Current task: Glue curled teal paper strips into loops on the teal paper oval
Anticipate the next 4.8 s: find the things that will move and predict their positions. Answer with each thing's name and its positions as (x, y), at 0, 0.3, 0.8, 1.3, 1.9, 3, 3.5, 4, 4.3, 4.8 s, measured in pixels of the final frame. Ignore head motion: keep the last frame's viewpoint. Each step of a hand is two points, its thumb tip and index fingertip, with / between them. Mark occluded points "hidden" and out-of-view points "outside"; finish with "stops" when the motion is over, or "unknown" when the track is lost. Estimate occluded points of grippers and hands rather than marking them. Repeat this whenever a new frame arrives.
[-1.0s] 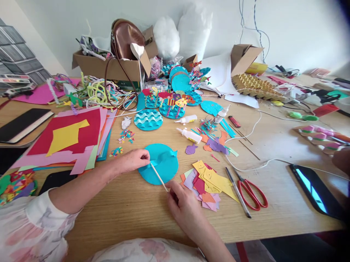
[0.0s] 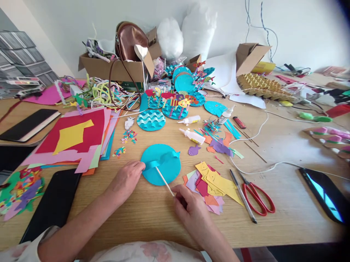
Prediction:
thin white stick: (165, 181) (168, 178) (171, 178) (178, 175) (168, 176) (164, 176) stops
left hand: (141, 170)/(143, 174) (144, 166)/(155, 161) (147, 164)/(162, 163) (145, 166)/(162, 165) (146, 166)/(161, 162) stops
right hand: (177, 199)/(171, 198) (180, 195)/(172, 192) (183, 196)/(175, 194) (191, 192)/(184, 190) (182, 193)/(174, 190) (175, 193)/(169, 190) stops

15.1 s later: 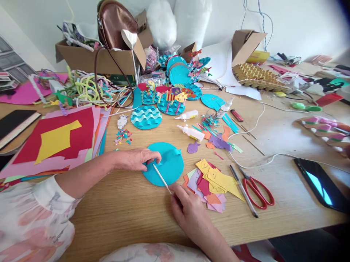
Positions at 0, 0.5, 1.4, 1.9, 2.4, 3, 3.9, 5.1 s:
thin white stick: (162, 179) (162, 179) (162, 180) (162, 179) (162, 179) (162, 178) (184, 166) (182, 162)
left hand: (142, 169)/(155, 166) (142, 168)/(155, 167) (144, 168)/(155, 167) (144, 168)/(154, 167) (144, 168)/(154, 167) (146, 168)/(156, 167) (155, 165)/(156, 162) (167, 154)/(170, 152)
right hand: (175, 196)/(168, 195) (175, 196)/(168, 197) (175, 197)/(167, 195) (175, 197)/(167, 197) (175, 196)/(168, 196) (175, 195)/(168, 197) (194, 185)/(188, 181) (192, 177)/(184, 174)

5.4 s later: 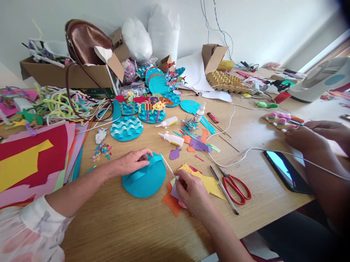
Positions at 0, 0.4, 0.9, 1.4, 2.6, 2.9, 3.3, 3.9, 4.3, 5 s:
thin white stick: (169, 167) (165, 169) (165, 169) (167, 169) (168, 168) (168, 167) (169, 167) (168, 166) (168, 167) (165, 180)
left hand: (149, 163)/(152, 159) (148, 160)/(157, 155) (150, 161)/(157, 161) (152, 161)/(155, 162) (150, 163)/(156, 163) (150, 164)/(156, 163) (150, 162)/(157, 162) (149, 164)/(157, 164) (149, 164)/(156, 163) (151, 168)/(148, 166)
right hand: (180, 182)/(172, 178) (176, 183)/(170, 184) (180, 184)/(171, 181) (180, 182)/(171, 182) (184, 180)/(175, 180) (184, 177)/(177, 179) (184, 179)/(176, 180) (183, 179)/(176, 181) (184, 179)/(174, 179) (179, 198)/(170, 195)

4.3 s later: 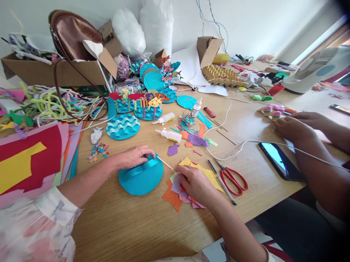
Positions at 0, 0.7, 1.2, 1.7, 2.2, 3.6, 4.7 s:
thin white stick: (166, 164) (164, 176) (162, 173) (158, 173) (156, 172) (155, 175) (154, 175)
left hand: (148, 161)/(155, 160) (149, 165)/(147, 163) (148, 163)/(145, 163) (150, 161)/(145, 163) (148, 161)/(144, 163) (147, 165)/(148, 164) (145, 163)/(149, 164)
right hand: (183, 175)/(173, 175) (178, 193)/(170, 190) (177, 191)/(169, 189) (173, 192)/(165, 188) (170, 191)/(162, 186) (168, 193)/(160, 191) (169, 194)/(164, 197)

